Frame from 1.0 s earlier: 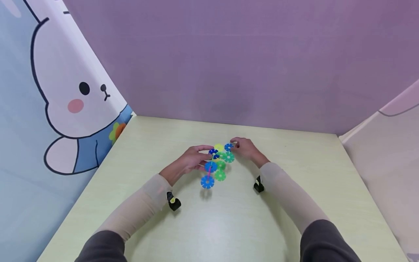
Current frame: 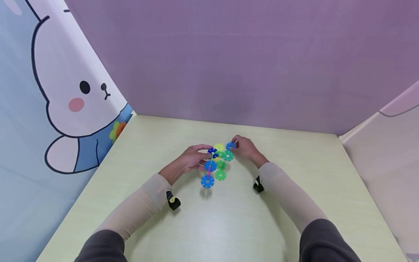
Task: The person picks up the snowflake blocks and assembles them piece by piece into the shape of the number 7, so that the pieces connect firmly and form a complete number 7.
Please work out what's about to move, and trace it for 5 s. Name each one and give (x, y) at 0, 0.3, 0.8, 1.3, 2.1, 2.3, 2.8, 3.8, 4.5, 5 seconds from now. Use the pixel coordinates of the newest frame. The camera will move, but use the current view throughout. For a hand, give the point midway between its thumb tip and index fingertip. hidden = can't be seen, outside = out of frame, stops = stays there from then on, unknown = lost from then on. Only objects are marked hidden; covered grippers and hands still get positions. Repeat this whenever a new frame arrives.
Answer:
blue snowflake block: (230, 146) (231, 146) (233, 147) (235, 149) (238, 153) (238, 154) (237, 153) (234, 153) stops
left hand: (211, 152) (211, 152) (210, 151) (211, 150) (210, 149) (210, 150) (211, 150) (210, 150) (211, 144) (222, 150)
right hand: (230, 146) (231, 146) (233, 148) (234, 152) (237, 157) (237, 157) (235, 157) (233, 157) stops

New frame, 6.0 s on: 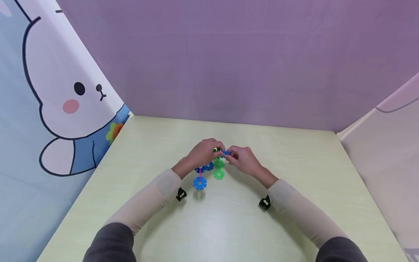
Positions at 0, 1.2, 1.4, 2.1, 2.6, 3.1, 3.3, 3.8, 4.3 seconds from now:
multicolored snowflake block assembly: (200, 169) (189, 171) stops
dark green snowflake block: (217, 150) (203, 151) (202, 152) (203, 152) (203, 152) (204, 152) (204, 152) hidden hidden
blue snowflake block: (226, 153) (212, 155) (212, 155) (212, 156) (213, 156) stops
left hand: (223, 155) (209, 155) (208, 156) (209, 156) (210, 156) (211, 156) stops

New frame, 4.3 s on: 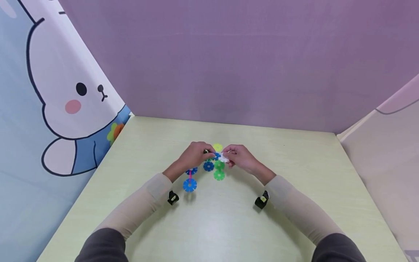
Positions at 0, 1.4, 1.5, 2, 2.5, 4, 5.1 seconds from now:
right hand: (221, 155) (221, 154) (221, 154) (220, 154) (219, 153) (217, 144) (219, 147)

